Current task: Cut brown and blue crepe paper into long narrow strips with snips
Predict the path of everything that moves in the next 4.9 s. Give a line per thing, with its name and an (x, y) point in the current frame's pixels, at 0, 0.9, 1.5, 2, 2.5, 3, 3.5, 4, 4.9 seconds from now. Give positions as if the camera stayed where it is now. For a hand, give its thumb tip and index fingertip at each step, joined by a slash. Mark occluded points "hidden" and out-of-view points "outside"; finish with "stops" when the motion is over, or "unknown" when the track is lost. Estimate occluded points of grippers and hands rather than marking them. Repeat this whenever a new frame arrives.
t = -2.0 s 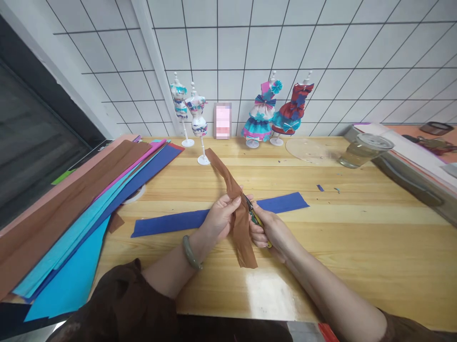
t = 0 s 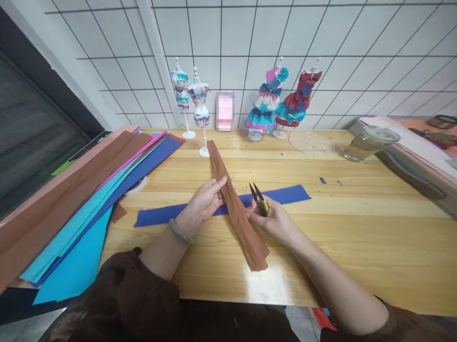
yellow and black snips: (260, 200) (253, 208) (252, 208) (254, 208) (257, 209) (258, 209) (258, 208) (257, 210) (254, 214)
left hand: (229, 179)/(233, 179) (228, 177)/(232, 179) (229, 179)/(235, 179) (230, 180)/(239, 180) (237, 186)/(242, 181) (239, 187)/(243, 181) (232, 179)/(242, 180) (238, 188)/(239, 182) (235, 177)/(242, 183)
right hand: (247, 213)/(254, 210) (256, 197)/(247, 217) (253, 197)/(246, 216) (255, 196)/(246, 215) (257, 192)/(246, 212) (257, 192)/(247, 211) (257, 193)/(247, 211) (253, 195)/(246, 210) (250, 196)/(242, 213)

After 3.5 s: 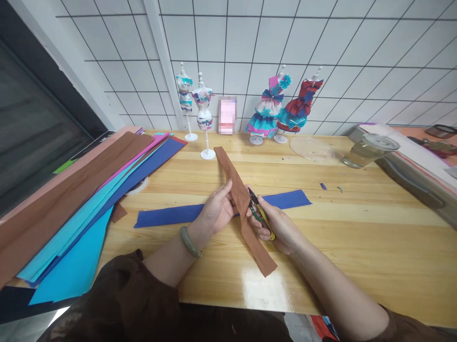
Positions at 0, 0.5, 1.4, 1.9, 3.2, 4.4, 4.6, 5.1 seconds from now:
left hand: (233, 183)/(244, 184) (239, 191)/(240, 185) (236, 180)/(243, 187) (241, 187)/(242, 184) (245, 190)/(245, 186) (246, 192)/(246, 189) (249, 194)/(249, 191) (252, 198)/(252, 191)

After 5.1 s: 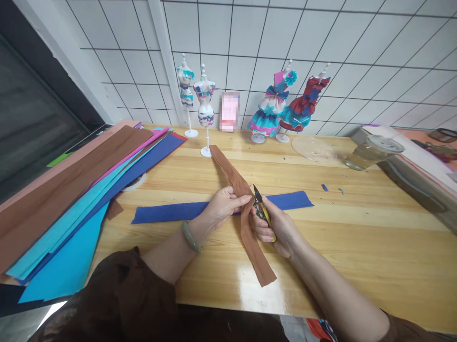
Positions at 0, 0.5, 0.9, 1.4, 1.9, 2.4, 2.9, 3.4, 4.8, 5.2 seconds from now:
brown crepe paper strip: (247, 205) (247, 206) (247, 207) (242, 211) (242, 213) (237, 212) (247, 241) (251, 240) (244, 211) (244, 211)
yellow and black snips: (263, 210) (262, 211) (261, 212) (256, 212) (256, 213) (263, 203) (280, 191) (282, 187) (258, 209) (256, 209)
left hand: (253, 199)/(253, 191) (255, 199)/(253, 187) (254, 201)/(253, 188) (232, 175)/(241, 188) (240, 185)/(241, 185) (231, 180)/(234, 184) (262, 224)/(261, 227) (262, 211)/(250, 204) (228, 177)/(230, 168) (227, 178)/(230, 169)
right hand: (261, 195)/(255, 213) (259, 196)/(256, 213) (260, 195)/(256, 214) (254, 199)/(252, 218) (254, 199)/(251, 218) (265, 195)/(259, 213) (263, 195)/(264, 196) (261, 193)/(266, 185) (259, 200)/(253, 219) (256, 200)/(255, 220)

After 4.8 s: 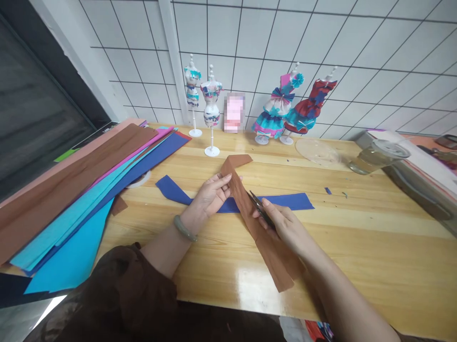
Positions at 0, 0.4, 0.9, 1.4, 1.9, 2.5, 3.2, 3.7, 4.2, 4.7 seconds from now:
left hand: (232, 176)/(234, 168) (232, 177)/(235, 169) (236, 180)/(237, 172) (238, 183)/(239, 174) (243, 189)/(245, 181) (245, 189)/(245, 181) (249, 194)/(249, 188) stops

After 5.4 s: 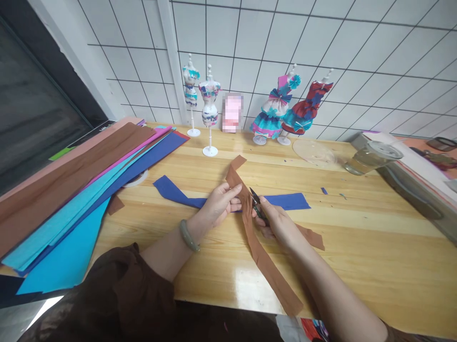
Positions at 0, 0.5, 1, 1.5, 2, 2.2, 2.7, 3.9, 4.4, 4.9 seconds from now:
brown crepe paper strip: (247, 217) (249, 218) (251, 218) (251, 219) (251, 220) (251, 220) (250, 220) (249, 218) (250, 225) (250, 228)
yellow and black snips: (259, 207) (258, 206) (260, 206) (260, 205) (258, 203) (258, 204) (259, 205) (277, 196) (263, 203) (266, 201)
left hand: (244, 187)/(247, 185) (246, 191)/(248, 190) (248, 194)/(250, 190) (249, 195)/(250, 190) (251, 195)/(249, 191) (251, 195)/(250, 191) (253, 196)/(250, 188) (244, 187)/(248, 190) (239, 186)/(241, 185) (244, 190)/(243, 187)
right hand: (260, 196)/(255, 214) (260, 196)/(257, 215) (262, 196)/(259, 216) (261, 195)/(262, 217) (259, 196)/(261, 216) (259, 197)/(262, 215) (260, 196)/(258, 213) (256, 203)/(267, 205) (247, 214)/(258, 214) (249, 209)/(260, 211)

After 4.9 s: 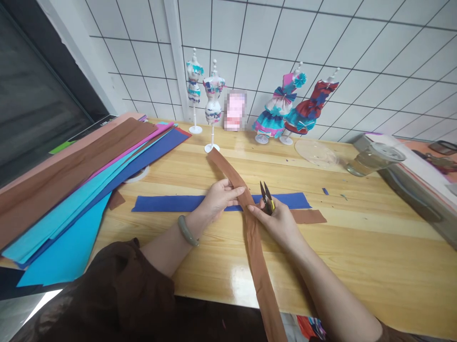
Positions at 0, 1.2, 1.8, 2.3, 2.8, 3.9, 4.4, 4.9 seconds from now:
yellow and black snips: (268, 199) (271, 198) (271, 197) (260, 204) stops
left hand: (246, 188)/(245, 185) (248, 195)/(244, 191) (246, 192)/(244, 188) (237, 182)/(234, 176) (235, 179)/(231, 175) (239, 184)/(238, 179) (241, 185)/(240, 181) (239, 182)/(240, 181)
right hand: (251, 207)/(262, 210) (253, 206)/(264, 208) (253, 205)/(263, 208) (246, 217)/(258, 216) (263, 200)/(251, 217) (261, 196)/(260, 216) stops

